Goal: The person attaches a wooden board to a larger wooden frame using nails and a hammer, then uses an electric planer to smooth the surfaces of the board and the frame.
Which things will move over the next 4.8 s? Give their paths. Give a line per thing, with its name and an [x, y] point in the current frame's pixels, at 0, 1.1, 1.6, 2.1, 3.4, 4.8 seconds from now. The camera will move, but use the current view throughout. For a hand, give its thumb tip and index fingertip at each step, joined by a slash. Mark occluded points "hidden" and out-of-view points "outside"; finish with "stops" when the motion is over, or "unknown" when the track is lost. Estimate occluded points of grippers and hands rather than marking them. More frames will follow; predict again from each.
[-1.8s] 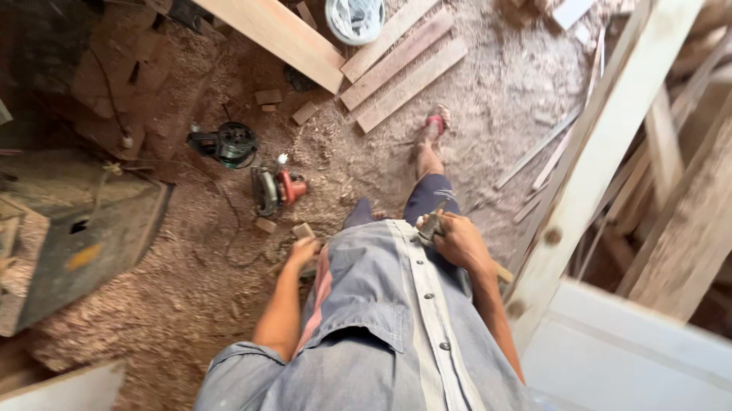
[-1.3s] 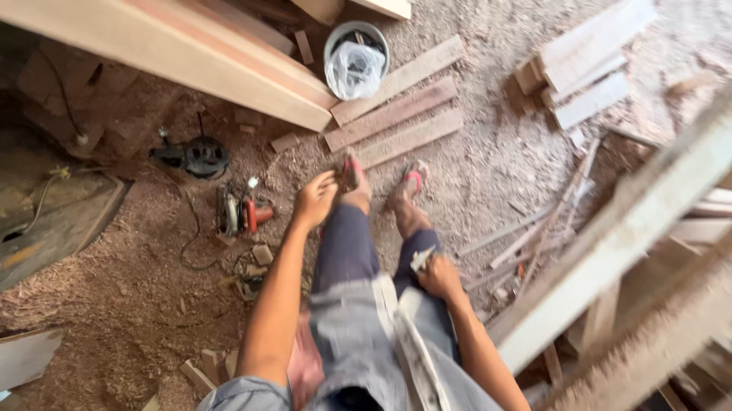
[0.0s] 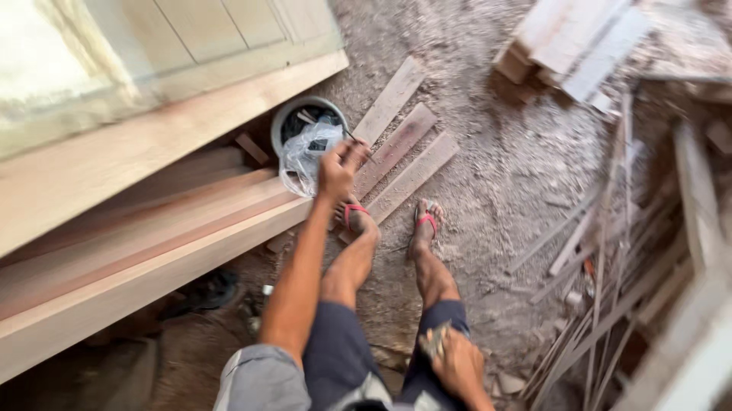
small hammer with light wooden handle: [436, 344] [455, 47] [506, 129] [527, 322] outside outside
long metal nail: [353, 140] outside [726, 222] [664, 401] [578, 381] [580, 378]
left hand: [360, 148]/[365, 145] outside outside [651, 398]/[642, 391] [585, 380]/[585, 379] [588, 378]/[587, 376]
right hand: [429, 345]/[439, 338] [451, 25]/[431, 41] [520, 121]/[507, 111] [534, 315]/[529, 306] outside outside

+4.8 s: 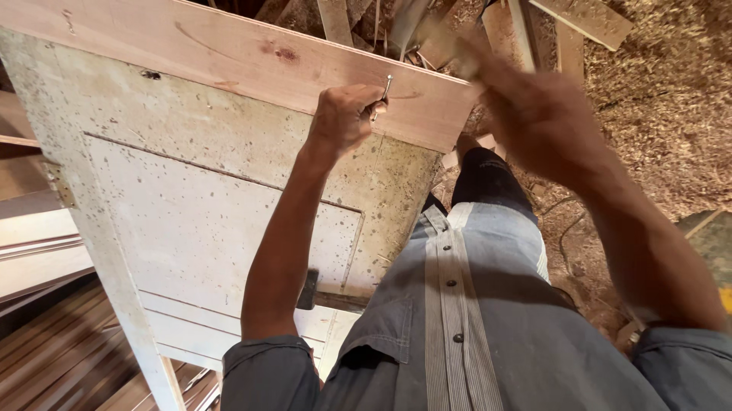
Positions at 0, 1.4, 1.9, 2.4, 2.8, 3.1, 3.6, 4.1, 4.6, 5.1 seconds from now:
small hammer with light wooden handle: [448, 48] hidden [447, 52] [553, 16] [531, 80] [539, 65] [550, 60] [463, 95] [457, 94] [487, 102]
long metal nail: [384, 94] [383, 97] [373, 102] [371, 101] [359, 105] [340, 122] [372, 137] [385, 133] [387, 133] [389, 137]
left hand: [372, 95]/[374, 104] [371, 99]/[376, 104] [361, 107]/[372, 113] [363, 105]/[369, 108] [351, 102]/[358, 102] [351, 125]/[349, 123] [357, 142]/[371, 139] [370, 132]/[381, 135] [376, 131]/[383, 134] [374, 138]/[380, 137]
right hand: [493, 83]/[467, 48] [468, 97]/[451, 58] [468, 97]/[458, 56] [551, 27]/outside [533, 111]/[546, 71] [539, 102]/[551, 58] [547, 105]/[565, 53] [480, 135]/[479, 88] [478, 134]/[476, 89] [479, 153]/[480, 113]

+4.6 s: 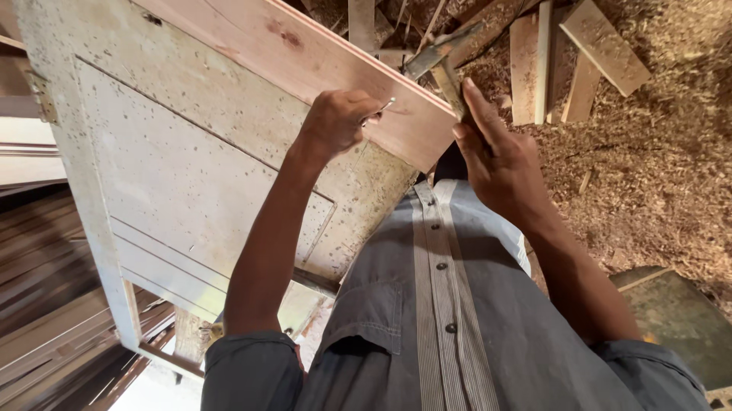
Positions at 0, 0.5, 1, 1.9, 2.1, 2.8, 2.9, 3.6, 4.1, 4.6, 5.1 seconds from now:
small hammer with light wooden handle: [451, 87] [479, 99] [433, 122] [460, 116] [538, 101] [514, 120] [501, 124] [644, 121] [462, 124] [581, 126] [554, 122]
long metal nail: [380, 111] [382, 115] [363, 120] [391, 108] [392, 107] [397, 118] [398, 117] [395, 114] [392, 114] [313, 104] [343, 106]
left hand: [368, 108]/[375, 111] [366, 113]/[373, 113] [347, 119]/[357, 117] [377, 105]/[386, 107] [376, 106]/[385, 109] [382, 113]/[397, 115] [379, 114]/[396, 115] [382, 108]/[391, 114] [378, 108]/[388, 113] [321, 97]/[325, 92] [353, 113]/[356, 108]
right hand: [464, 130]/[469, 84] [464, 148]/[470, 108] [449, 154]/[445, 114] [464, 151]/[472, 110] [515, 153]/[535, 113] [514, 162]/[533, 127] [499, 164]/[515, 128] [591, 155]/[655, 129] [482, 159]/[486, 121] [550, 170]/[584, 134] [539, 161]/[566, 120]

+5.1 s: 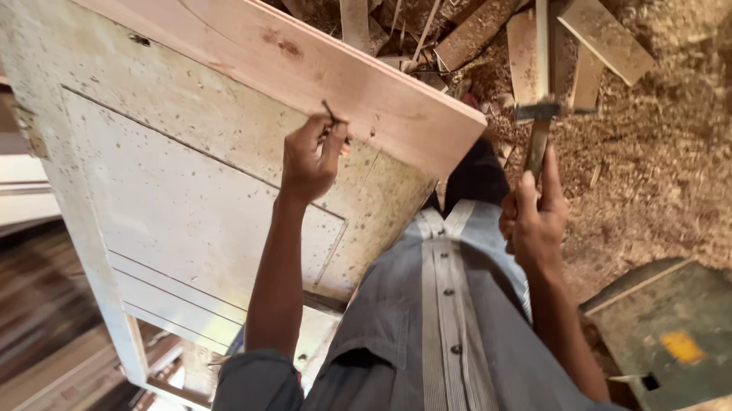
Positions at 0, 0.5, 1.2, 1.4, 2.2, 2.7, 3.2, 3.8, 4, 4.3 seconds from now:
small hammer with light wooden handle: [538, 143] [574, 113] [559, 114] [568, 114] [559, 87] [568, 103] [540, 102] [541, 27] [529, 42] [469, 91]
long metal nail: [333, 118] [329, 130] [381, 124] [393, 119] [393, 95] [350, 64] [423, 219] hidden hidden hidden
left hand: [342, 125]/[346, 121] [335, 129]/[339, 133] [369, 122]/[381, 121] [381, 107]/[392, 111] [383, 95]/[391, 97] [348, 75]/[361, 84] [431, 223]/[439, 219] [450, 162]/[454, 159] [457, 157]/[467, 149] [465, 144]/[472, 167]
right hand: [523, 180]/[548, 142] [559, 138]/[587, 108] [542, 141]/[574, 109] [546, 142]/[568, 104] [532, 130]/[559, 80] [549, 136]/[554, 119] [527, 123]/[521, 128] [538, 59]/[537, 60] [544, 64]/[547, 74] [508, 99]/[483, 77]

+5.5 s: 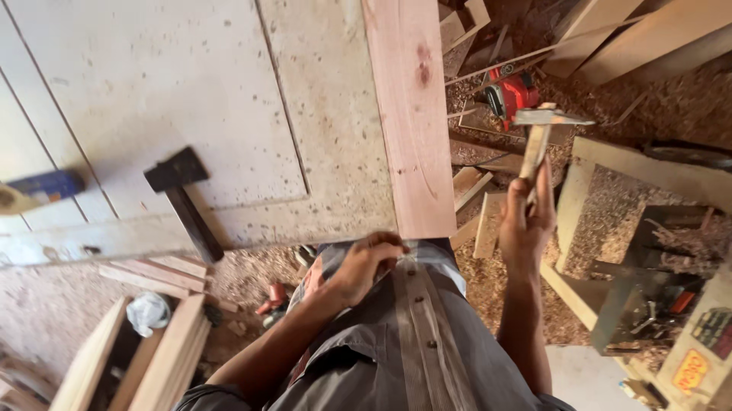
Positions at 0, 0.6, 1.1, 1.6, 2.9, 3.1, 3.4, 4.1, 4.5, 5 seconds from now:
small hammer with light wooden handle: [535, 151] [520, 101] outside outside outside outside outside outside outside outside
left hand: [397, 249]/[403, 241] outside outside outside outside outside outside outside outside outside
right hand: [516, 186]/[546, 159] [492, 131]/[527, 103] outside outside outside outside outside outside outside outside

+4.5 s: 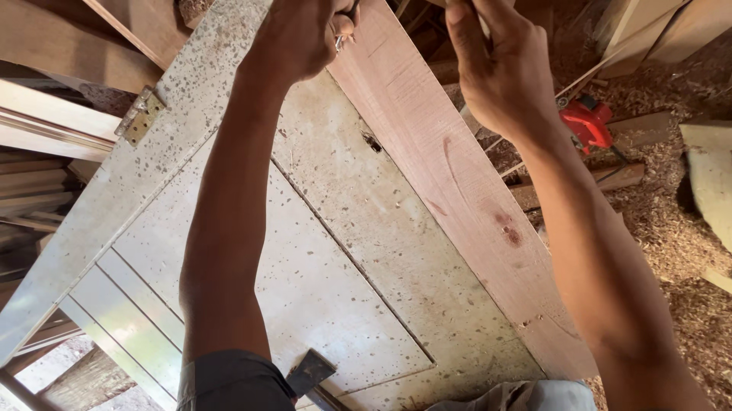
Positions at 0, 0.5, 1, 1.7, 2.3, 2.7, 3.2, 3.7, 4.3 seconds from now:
small hammer with light wooden handle: [474, 14] [469, 14] [460, 21] hidden hidden hidden hidden [413, 11] [468, 11]
left hand: [348, 12]/[341, 22] [346, 11]/[348, 17] [341, 11]/[343, 14] [353, 10]/[344, 19] [343, 15]/[347, 20] [347, 21]/[349, 27] [346, 27]/[351, 31] [346, 25]/[348, 29] [343, 12]/[343, 19]
right hand: [458, 14]/[444, 7] [450, 16]/outside [453, 7]/[447, 36] [453, 33]/outside outside outside/[496, 6] [490, 1]/outside [458, 25]/[450, 10] [465, 35]/outside

